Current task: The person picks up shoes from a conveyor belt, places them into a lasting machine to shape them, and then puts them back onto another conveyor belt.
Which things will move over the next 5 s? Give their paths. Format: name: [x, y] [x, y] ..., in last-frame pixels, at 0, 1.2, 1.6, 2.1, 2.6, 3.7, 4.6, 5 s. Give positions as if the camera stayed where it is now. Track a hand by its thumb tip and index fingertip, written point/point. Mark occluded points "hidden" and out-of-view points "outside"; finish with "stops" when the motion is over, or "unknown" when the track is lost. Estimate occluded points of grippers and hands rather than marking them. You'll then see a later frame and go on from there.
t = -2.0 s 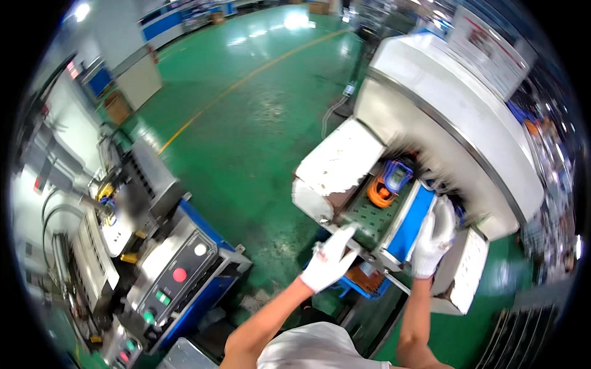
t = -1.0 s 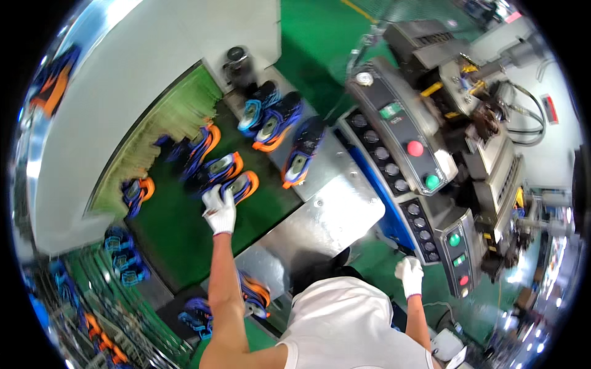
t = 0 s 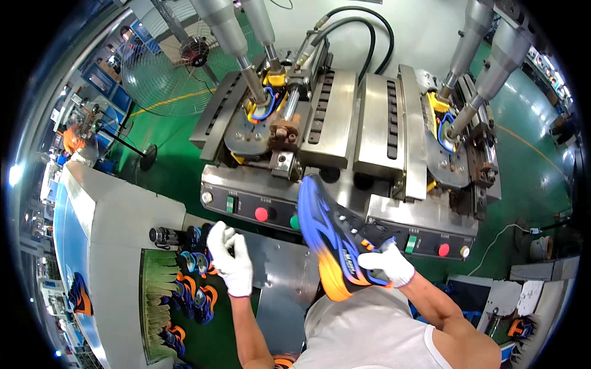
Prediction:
black, blue and orange sneaker: [344, 242] [369, 197] [315, 158] [292, 118] [291, 102] hidden [271, 107] [271, 107]
black, blue and orange sneaker: [264, 103] [280, 120] [239, 153] [273, 311] [274, 304] [300, 341] hidden hidden
black, blue and orange sneaker: [173, 339] [173, 339] [173, 339] [173, 339] [173, 339] [179, 334] [294, 264] [438, 267]
left hand: [237, 238]/[219, 223] [285, 110]/[279, 97] [234, 168]/[217, 152] [270, 316]/[255, 315] [275, 318]/[263, 320] [178, 334]/[175, 336] [322, 292]/[322, 283] [438, 165]/[426, 144]
right hand: [359, 260]/[351, 235] [384, 234]/[382, 211] [332, 178]/[332, 162] [285, 117]/[292, 113] [275, 98]/[280, 100] [361, 290]/[369, 270] [310, 298]/[318, 279] [444, 286]/[446, 272]

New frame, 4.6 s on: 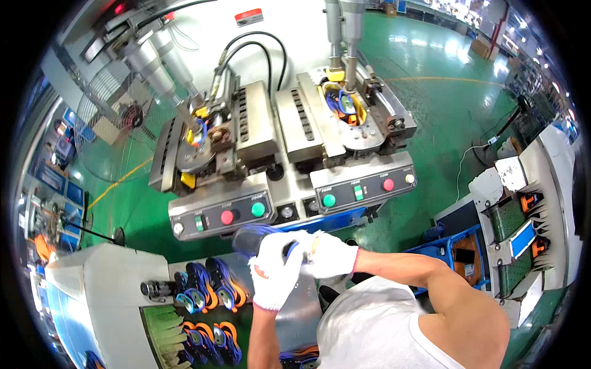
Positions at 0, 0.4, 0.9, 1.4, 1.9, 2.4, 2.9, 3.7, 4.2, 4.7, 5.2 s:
black, blue and orange sneaker: hidden hidden hidden hidden hidden [293, 358] [297, 358] [328, 277] [530, 225] [534, 201] [521, 211]
black, blue and orange sneaker: [268, 242] [405, 184] [417, 177] [343, 110] [342, 118] [338, 103] [347, 90] stops
black, blue and orange sneaker: [344, 103] [344, 103] [340, 109] [307, 199] [293, 326] [286, 315] [286, 315] [358, 274] [521, 272] [533, 249] hidden
left hand: [300, 248]/[296, 239] [349, 113]/[333, 105] [341, 105]/[336, 108] [304, 226]/[287, 209] [297, 333]/[286, 347] [306, 342]/[290, 353] [307, 350]/[301, 364] [332, 292]/[314, 280] [501, 231]/[502, 210] [517, 218]/[518, 200] [255, 319]/[253, 323]
right hand: [298, 267]/[296, 248] [414, 201]/[409, 190] [423, 203]/[423, 195] [341, 102]/[347, 103] [334, 109]/[341, 109] [333, 115]/[339, 96] [314, 289]/[295, 261] [363, 287]/[373, 273] [510, 282]/[516, 288] [535, 241]/[539, 247] [407, 247]/[409, 237]

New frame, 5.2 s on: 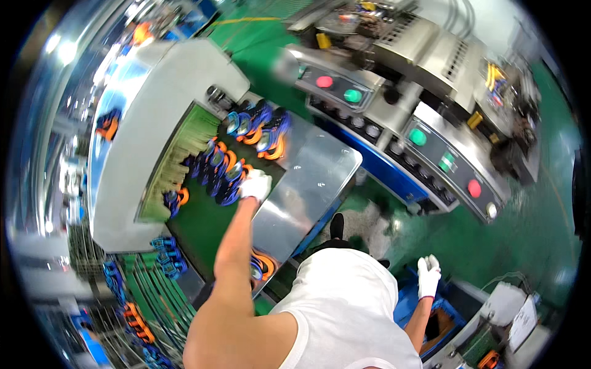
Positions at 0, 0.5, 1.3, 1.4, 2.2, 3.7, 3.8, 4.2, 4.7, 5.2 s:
black, blue and orange sneaker: [363, 13] [363, 13] [363, 13] [363, 13] [371, 30] [281, 207] [281, 196] [256, 234] [257, 241] [257, 241]
black, blue and orange sneaker: [233, 184] [246, 183] [325, 145] [331, 140] [421, 98] [372, 45] [387, 34] [355, 19] stops
black, blue and orange sneaker: [175, 200] [175, 200] [175, 200] [175, 200] [175, 200] [175, 200] [175, 200] [175, 200] [174, 199] [190, 205]
left hand: [273, 177]/[268, 179] [245, 181]/[237, 180] [319, 103]/[314, 82] [322, 89]/[315, 64] [366, 38]/[365, 25] [295, 218]/[278, 216] [294, 207]/[279, 205] [270, 238]/[256, 241] [183, 209]/[171, 213] [183, 213]/[183, 215]
right hand: [422, 262]/[431, 258] [412, 243]/[424, 236] [324, 146]/[335, 140] [336, 141]/[344, 139] [427, 125]/[427, 112] [368, 47]/[369, 44] [378, 30]/[377, 34] [363, 123]/[361, 92] [379, 167]/[383, 138] [343, 201]/[359, 183]

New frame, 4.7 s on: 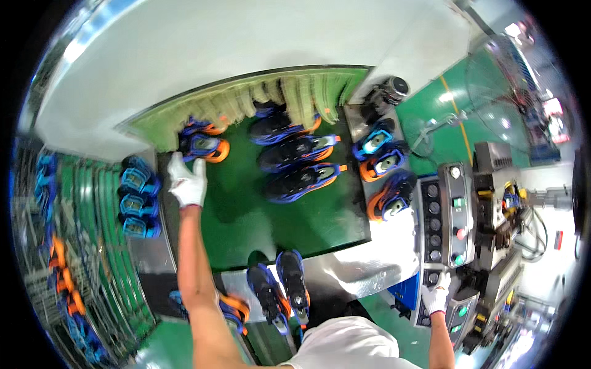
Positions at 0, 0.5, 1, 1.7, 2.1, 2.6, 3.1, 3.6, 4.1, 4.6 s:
black, blue and orange sneaker: [294, 284] [294, 284] [294, 284] [294, 284] [294, 284] [294, 284] [294, 284] [294, 284] [293, 273] [399, 300]
black, blue and orange sneaker: [505, 308] [505, 308] [505, 308] [505, 308] [495, 306] [485, 313] [347, 281] [353, 283] [345, 266] [421, 336]
black, blue and orange sneaker: [202, 148] [231, 177] [453, 291] [459, 365] [453, 365] [498, 313] [488, 289] [501, 306] stops
left hand: [199, 161]/[176, 153] [198, 169]/[193, 169] [427, 288]/[429, 284] [491, 304]/[495, 289] [490, 297]/[492, 292] [463, 304]/[471, 293] [331, 278]/[321, 270] [348, 285]/[323, 276] [303, 289]/[282, 277] [382, 314]/[389, 295]
right hand: [424, 289]/[443, 273] [392, 301]/[406, 291] [400, 288]/[413, 278] [434, 366]/[438, 360] [428, 368]/[428, 365] [494, 313]/[494, 309] [487, 283]/[486, 285] [442, 293]/[462, 281] [333, 282]/[343, 267] [398, 332]/[395, 331]

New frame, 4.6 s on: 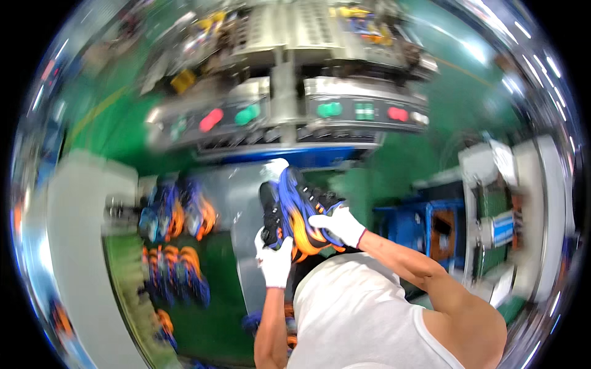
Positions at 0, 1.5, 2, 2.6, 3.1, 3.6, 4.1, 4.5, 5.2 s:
black, blue and orange sneaker: [275, 217] [513, 197] stops
black, blue and orange sneaker: [186, 37] [186, 37] [186, 37] [186, 37] [186, 37] [186, 37] [199, 52] [182, 37] [236, 264]
black, blue and orange sneaker: [195, 275] [195, 275] [188, 278] [205, 246] [278, 116] [292, 63] [293, 69] [275, 67] [204, 61]
left hand: [288, 239]/[267, 227] [260, 209]/[252, 212] [187, 270]/[183, 281] [221, 242]/[213, 235] [180, 98]/[165, 82] [188, 65]/[189, 51] [203, 56]/[198, 44] [180, 51]/[170, 42] [248, 274]/[231, 278]
right hand: [314, 226]/[316, 224] [398, 188]/[400, 180] [348, 178]/[353, 166] [245, 242]/[229, 232] [309, 130]/[294, 123] [315, 81]/[297, 69] [318, 87]/[303, 79] [298, 81]/[294, 72] [198, 61]/[204, 62]

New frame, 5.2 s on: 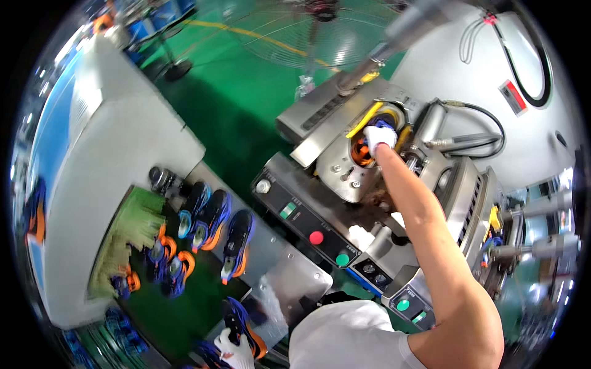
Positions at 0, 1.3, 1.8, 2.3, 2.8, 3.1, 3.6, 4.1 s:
black, blue and orange sneaker: [242, 327] [222, 340] [222, 340] [222, 340] hidden hidden hidden hidden
black, blue and orange sneaker: [488, 258] [488, 258] [488, 258] [488, 258] [488, 258] [464, 244] [472, 266] [297, 315]
black, blue and orange sneaker: [374, 138] [390, 127] stops
black, blue and orange sneaker: [125, 282] [124, 280] [143, 298] [283, 329] [437, 365] [431, 364] [471, 336] [471, 245]
left hand: [243, 338]/[228, 331] [126, 280]/[114, 279] [135, 300]/[133, 298] [287, 331]/[289, 326] [468, 286]/[472, 267] [465, 247]/[460, 232] [465, 259]/[463, 248] [277, 320]/[261, 306]
right hand: [369, 129]/[371, 135] [338, 299]/[350, 273] [291, 321]/[303, 304] [283, 332]/[289, 319] [412, 367]/[424, 354] outside/[414, 365] [446, 345]/[449, 339] [461, 236]/[460, 237]

